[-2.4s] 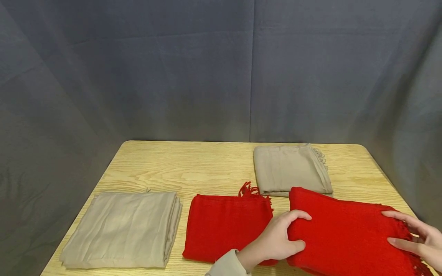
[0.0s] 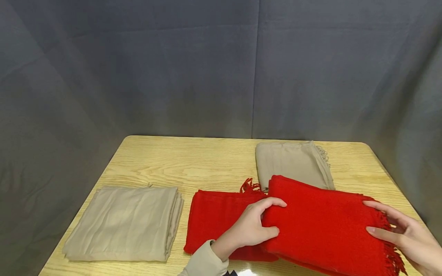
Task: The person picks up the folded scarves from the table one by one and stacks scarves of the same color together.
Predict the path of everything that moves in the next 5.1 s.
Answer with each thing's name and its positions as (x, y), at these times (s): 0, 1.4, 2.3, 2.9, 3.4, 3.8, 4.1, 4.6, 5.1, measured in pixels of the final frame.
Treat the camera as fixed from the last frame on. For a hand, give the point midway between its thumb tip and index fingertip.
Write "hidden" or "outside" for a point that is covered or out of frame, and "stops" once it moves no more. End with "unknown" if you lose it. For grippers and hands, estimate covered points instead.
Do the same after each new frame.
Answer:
folded red fringed scarf: (325, 225) (306, 221) (294, 217) (286, 215) (281, 213) (275, 212) (270, 212) (265, 211) (258, 210)
left hand: (279, 212) (263, 208) (252, 203) (244, 202) (244, 200) (237, 199) (234, 199) (229, 199) (222, 199)
right hand: (354, 208) (338, 201) (327, 197) (317, 196) (313, 194) (307, 193) (302, 193) (296, 191) (289, 190)

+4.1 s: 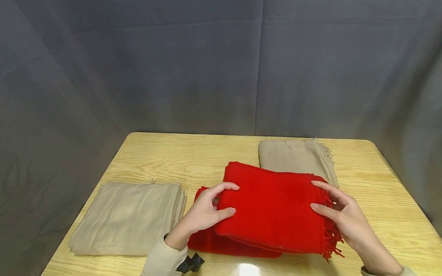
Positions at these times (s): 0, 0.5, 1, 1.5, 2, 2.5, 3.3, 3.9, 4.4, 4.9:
folded red fringed scarf: (274, 209) (269, 207) (261, 207) (254, 206) (248, 207) (241, 209) (239, 215) stops
left hand: (237, 196) (232, 196) (225, 195) (220, 196) (214, 198) (210, 198) (208, 205) (208, 211) (207, 212) (202, 208)
right hand: (306, 190) (300, 188) (292, 187) (285, 187) (277, 187) (270, 189) (267, 196) (267, 201) stops

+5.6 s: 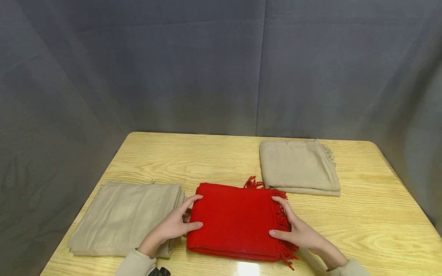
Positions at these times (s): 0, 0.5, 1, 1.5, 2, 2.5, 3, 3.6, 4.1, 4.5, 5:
folded red fringed scarf: (238, 219) (238, 219) (237, 218) (237, 218) (237, 217) (236, 214) (234, 209) (231, 203) (229, 196) (227, 191) (224, 184)
folded red fringed scarf: (234, 256) (234, 256) (234, 255) (234, 254) (234, 254) (233, 253) (231, 249) (229, 242) (226, 234) (225, 228) (222, 220)
left hand: (206, 205) (207, 204) (209, 204) (211, 204) (211, 203) (209, 201) (206, 196) (204, 190) (202, 182) (201, 178) (198, 171)
right hand: (268, 209) (264, 209) (259, 208) (258, 208) (260, 209) (258, 206) (257, 202) (256, 195) (254, 189) (251, 185) (248, 178)

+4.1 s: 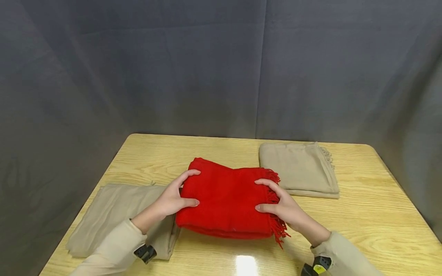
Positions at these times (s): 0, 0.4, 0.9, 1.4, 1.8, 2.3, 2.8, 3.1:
folded red fringed scarf: (229, 197) (228, 192) (224, 186) (224, 180) (223, 176) (223, 170) (222, 163) (222, 158)
folded red fringed scarf: (227, 235) (226, 229) (223, 221) (222, 214) (221, 210) (221, 200) (220, 192) (220, 188)
left hand: (203, 183) (202, 179) (198, 173) (197, 168) (197, 165) (197, 159) (198, 153) (198, 149)
right hand: (254, 190) (252, 186) (248, 180) (247, 175) (246, 171) (245, 164) (245, 157) (244, 154)

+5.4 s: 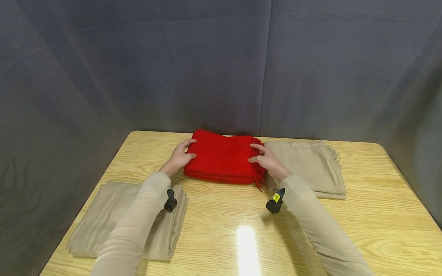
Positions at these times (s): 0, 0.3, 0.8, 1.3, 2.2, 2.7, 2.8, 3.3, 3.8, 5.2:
left hand: (198, 147) (196, 146) (200, 146) (204, 153) (217, 161) (226, 167) (228, 167) (237, 165) (249, 157) (261, 147)
right hand: (250, 151) (251, 152) (258, 148) (262, 154) (275, 166) (287, 169) (289, 170) (296, 168) (305, 162) (322, 154)

